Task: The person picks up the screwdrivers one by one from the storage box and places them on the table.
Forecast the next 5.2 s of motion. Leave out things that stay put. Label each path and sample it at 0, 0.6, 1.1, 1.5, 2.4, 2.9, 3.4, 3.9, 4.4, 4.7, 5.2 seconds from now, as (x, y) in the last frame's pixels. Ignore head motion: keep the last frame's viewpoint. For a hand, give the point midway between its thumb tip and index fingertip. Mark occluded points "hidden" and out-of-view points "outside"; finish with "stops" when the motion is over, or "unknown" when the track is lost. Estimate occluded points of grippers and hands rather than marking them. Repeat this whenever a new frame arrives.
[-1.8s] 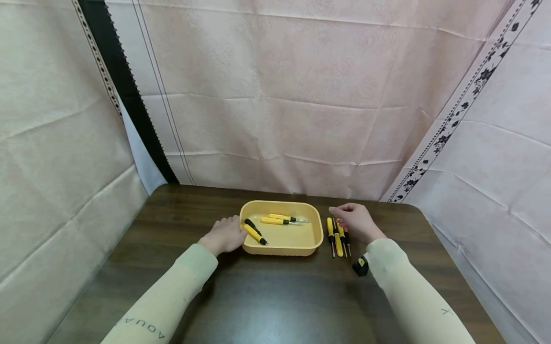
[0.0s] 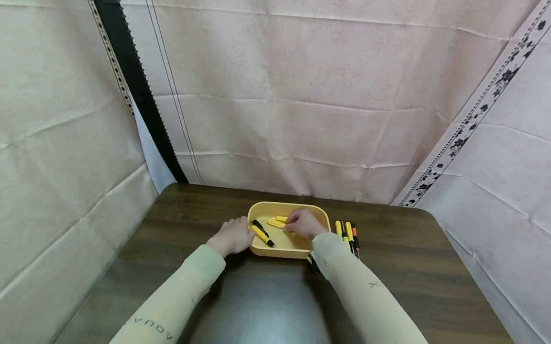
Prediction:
yellow-handled screwdriver: (282, 226) (286, 230) (287, 231) (289, 224) (323, 202) (348, 207) (365, 229) (363, 236) stops
right hand: (283, 226) (287, 233) (289, 237) (291, 231) (320, 207) (346, 212) (362, 233) (360, 240) stops

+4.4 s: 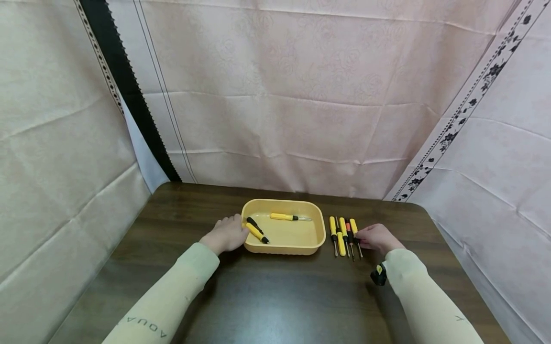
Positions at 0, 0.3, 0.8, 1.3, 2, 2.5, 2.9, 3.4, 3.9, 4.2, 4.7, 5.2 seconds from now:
yellow-handled screwdriver: (288, 217) (288, 217) (288, 217) (288, 217) (288, 217) (288, 217) (288, 217) (288, 217) (287, 218) (285, 220) (280, 225) (286, 230)
right hand: (354, 236) (354, 237) (354, 237) (353, 237) (357, 233) (340, 214) (309, 211) (290, 216) (286, 220) (284, 220) (280, 226) (287, 233)

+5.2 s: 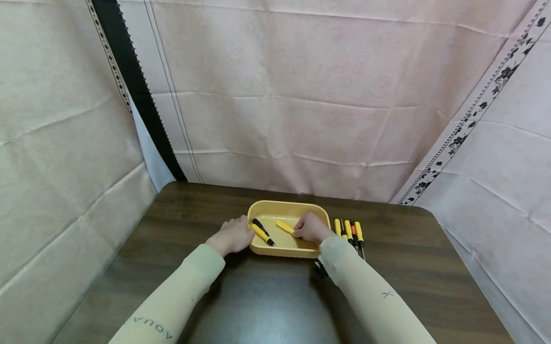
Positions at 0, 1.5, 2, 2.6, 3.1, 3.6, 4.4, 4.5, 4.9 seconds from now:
yellow-handled screwdriver: (292, 231) (286, 230) (288, 224) (291, 217) (310, 207) (349, 212) (373, 226) (373, 229) (372, 236)
right hand: (292, 234) (288, 236) (288, 230) (289, 221) (309, 212) (348, 216) (370, 230) (371, 233) (369, 240)

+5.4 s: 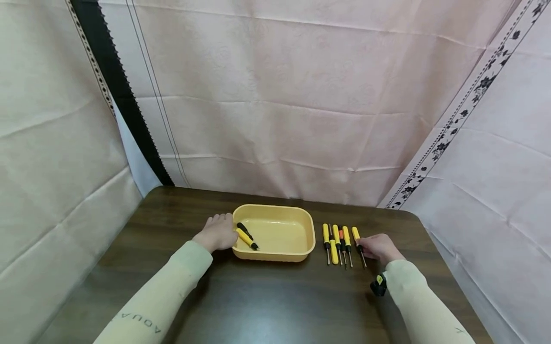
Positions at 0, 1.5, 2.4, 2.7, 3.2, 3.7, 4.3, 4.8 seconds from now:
right hand: (356, 244) (354, 243) (354, 241) (355, 232) (315, 213) (265, 225) (253, 237) (260, 239)

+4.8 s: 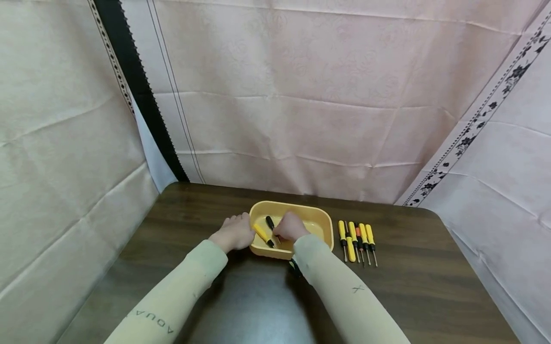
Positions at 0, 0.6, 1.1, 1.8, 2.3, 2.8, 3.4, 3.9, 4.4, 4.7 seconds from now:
black-handled screwdriver: (273, 227) (295, 231) (293, 230) (294, 230) (298, 221) (325, 204) (370, 216) (381, 233) (380, 238) (378, 238)
right hand: (276, 236) (297, 234) (292, 232) (292, 232) (297, 224) (321, 204) (368, 215) (378, 232) (376, 238) (375, 238)

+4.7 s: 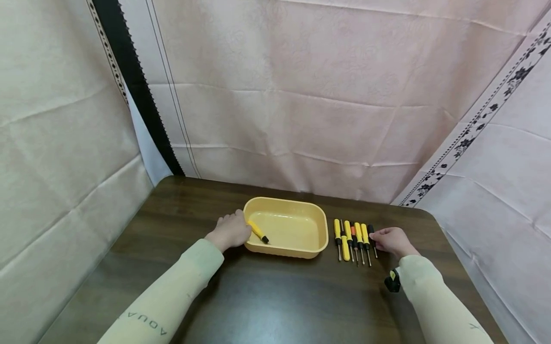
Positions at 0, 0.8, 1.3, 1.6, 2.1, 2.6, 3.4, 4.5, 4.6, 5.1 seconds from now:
yellow-handled screwdriver: (261, 235) (261, 235) (261, 235) (261, 235) (261, 235) (261, 235) (261, 235) (264, 232) (267, 232) (278, 231)
right hand: (369, 238) (369, 239) (372, 234) (372, 220) (353, 207) (329, 205) (275, 230) (266, 240) (268, 240) (280, 238)

